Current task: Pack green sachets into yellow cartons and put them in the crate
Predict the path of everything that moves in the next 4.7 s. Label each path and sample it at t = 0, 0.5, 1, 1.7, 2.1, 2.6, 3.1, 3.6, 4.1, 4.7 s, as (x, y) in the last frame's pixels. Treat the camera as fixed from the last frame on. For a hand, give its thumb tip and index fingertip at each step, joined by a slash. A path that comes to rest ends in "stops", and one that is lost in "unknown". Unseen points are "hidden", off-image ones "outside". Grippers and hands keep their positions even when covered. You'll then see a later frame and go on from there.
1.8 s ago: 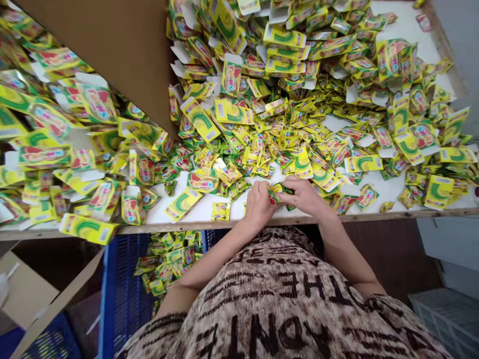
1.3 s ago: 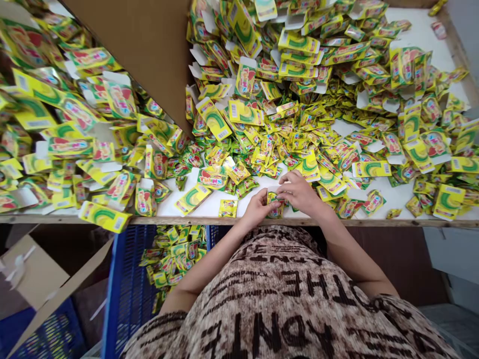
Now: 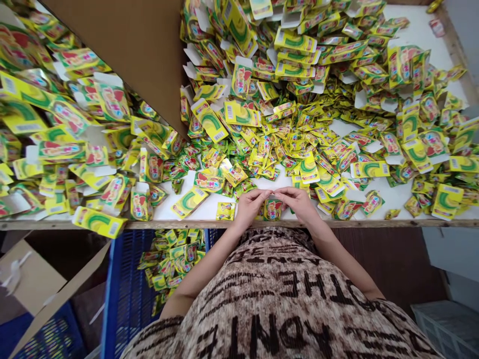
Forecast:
yellow carton: (209, 182) (209, 182) (209, 182) (209, 182) (209, 182) (209, 182) (217, 186) (261, 186) (266, 197) (273, 209)
bunch of green and yellow sachets: hidden hidden hidden (267, 202) (258, 210) (272, 199) (275, 199) (298, 181) (283, 197) (274, 199)
left hand: (270, 195)/(272, 193) (275, 199)/(275, 197) (275, 213)/(277, 206) (208, 233)/(209, 232) (250, 212)/(255, 207) (203, 184)/(191, 185) (222, 185)/(200, 177) (266, 192)/(262, 178) unknown
right hand: (276, 196)/(274, 194) (275, 200)/(276, 199) (281, 207)/(277, 206) (263, 205)/(268, 202) (257, 210)/(260, 205) (268, 201)/(270, 196) (270, 201)/(274, 194) (293, 187)/(299, 178) (285, 196)/(282, 195) (281, 202)/(277, 201)

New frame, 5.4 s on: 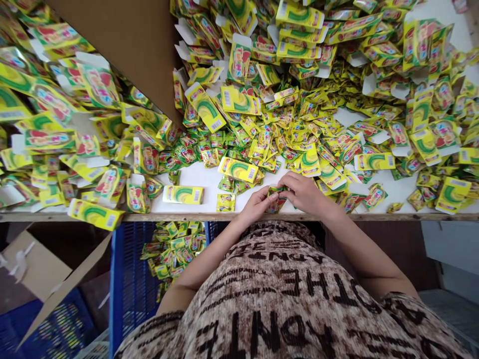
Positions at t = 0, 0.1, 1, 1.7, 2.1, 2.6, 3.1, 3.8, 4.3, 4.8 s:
yellow carton: (274, 201) (275, 202) (276, 200) (275, 201) (276, 201) (226, 226) hidden hidden hidden hidden
yellow carton: (239, 170) (239, 170) (239, 170) (239, 170) (239, 170) (239, 170) (239, 170) (261, 184) (272, 188) (272, 200)
bunch of green and yellow sachets: hidden hidden hidden hidden hidden (294, 154) (291, 161) (292, 173) (281, 185) (274, 190)
left hand: (280, 196)/(281, 195) (279, 197)/(282, 196) (277, 198)/(282, 187) (277, 193)/(278, 189) (278, 200)/(283, 191) (232, 221)/(235, 209) (207, 211)/(205, 211) (273, 191)/(265, 186) (281, 193)/(271, 173) (281, 199)/(277, 195)
right hand: (283, 191)/(279, 191) (282, 191)/(280, 190) (280, 195)/(278, 193) (279, 193)/(279, 189) (288, 178)/(283, 180) (289, 159)/(291, 151) (288, 165)/(290, 157) (288, 170)/(292, 165) (277, 188)/(279, 189) (276, 188)/(274, 189)

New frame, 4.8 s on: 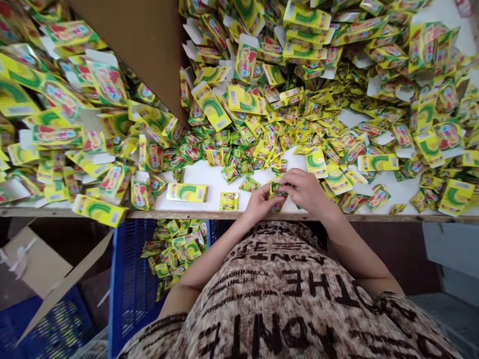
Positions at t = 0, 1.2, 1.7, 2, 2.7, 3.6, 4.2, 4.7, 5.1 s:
yellow carton: (187, 192) (187, 192) (187, 192) (187, 192) (187, 192) (187, 192) (187, 192) (234, 192) (270, 191)
yellow carton: (275, 198) (274, 199) (272, 202) (264, 200) hidden hidden hidden hidden hidden
bunch of green and yellow sachets: hidden hidden hidden (281, 183) (285, 172) (260, 189) (262, 187) (268, 190) (296, 172)
left hand: (285, 198)/(281, 194) (275, 190)/(275, 184) (276, 199)/(278, 193) (264, 197)/(267, 189) (247, 186)/(242, 184) (254, 187)/(251, 182) (254, 188)/(249, 181) unknown
right hand: (280, 187)/(278, 188) (279, 189)/(277, 185) (282, 198)/(278, 194) (281, 182)/(283, 178) (286, 173)/(289, 167) (258, 190)/(263, 187) (259, 189)/(266, 190) (264, 189)/(267, 188) (293, 175)/(293, 170)

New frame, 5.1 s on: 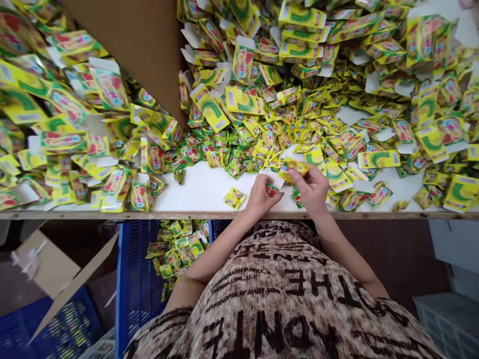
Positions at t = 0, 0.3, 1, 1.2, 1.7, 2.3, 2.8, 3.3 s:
bunch of green and yellow sachets: (294, 171) (281, 183) (275, 185) (278, 187) (271, 187) hidden hidden hidden
left hand: (282, 194)/(272, 183) (278, 194)/(271, 172) (276, 196)/(265, 169) (278, 198)/(267, 170) (276, 198)/(273, 184) (268, 191)/(274, 192) (267, 189)/(266, 183) (269, 187)/(270, 181)
right hand: (292, 174)/(292, 169) (278, 186)/(281, 189) (276, 187)/(276, 185) (277, 188)/(287, 194) (274, 188)/(272, 185) (281, 191)/(280, 188) (276, 185)/(272, 180) (274, 186)/(273, 185)

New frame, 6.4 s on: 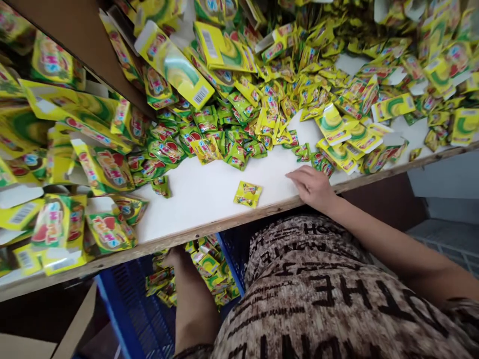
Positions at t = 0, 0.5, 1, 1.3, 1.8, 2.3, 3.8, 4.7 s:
yellow sachet: (248, 194) (248, 194) (248, 194) (248, 194) (261, 186) (294, 179) (319, 147) (318, 164)
yellow carton: hidden (162, 255) (218, 173) (218, 173) (218, 173) (218, 173) (264, 178) (314, 182)
bunch of green sachets: hidden (297, 166) (304, 167) (300, 179) (294, 176) (295, 170) (315, 152) (315, 167)
right hand: (299, 175)/(288, 171) (291, 168)/(292, 160) (302, 171)/(297, 164) (299, 180)/(295, 177) (293, 177)/(291, 171) (295, 172)/(292, 167) (312, 155)/(310, 153) (314, 171)/(317, 172)

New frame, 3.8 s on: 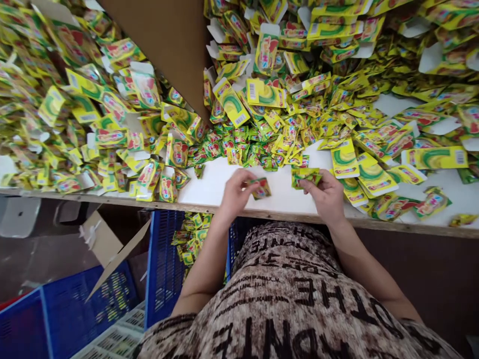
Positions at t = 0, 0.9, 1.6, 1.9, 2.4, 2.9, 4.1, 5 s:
yellow sachet: (305, 177) (305, 190) (296, 193) hidden hidden hidden hidden hidden
yellow carton: (259, 187) (294, 202) (295, 201) (292, 198) (295, 199) (296, 198) (295, 201) hidden
bunch of green sachets: (304, 179) (304, 192) (296, 194) hidden hidden hidden hidden hidden
left hand: (259, 184)/(256, 182) (295, 203)/(293, 186) (302, 205)/(303, 198) (304, 206)/(302, 198) (291, 191)/(301, 190) (297, 189)/(295, 181) (292, 200)/(296, 189) (225, 215)/(228, 209)
right hand: (299, 181)/(302, 179) (301, 195)/(305, 197) (301, 193)/(297, 193) (297, 197)/(294, 202) (309, 193)/(303, 183) (302, 191)/(295, 184) (317, 207)/(310, 192) (283, 151)/(283, 141)

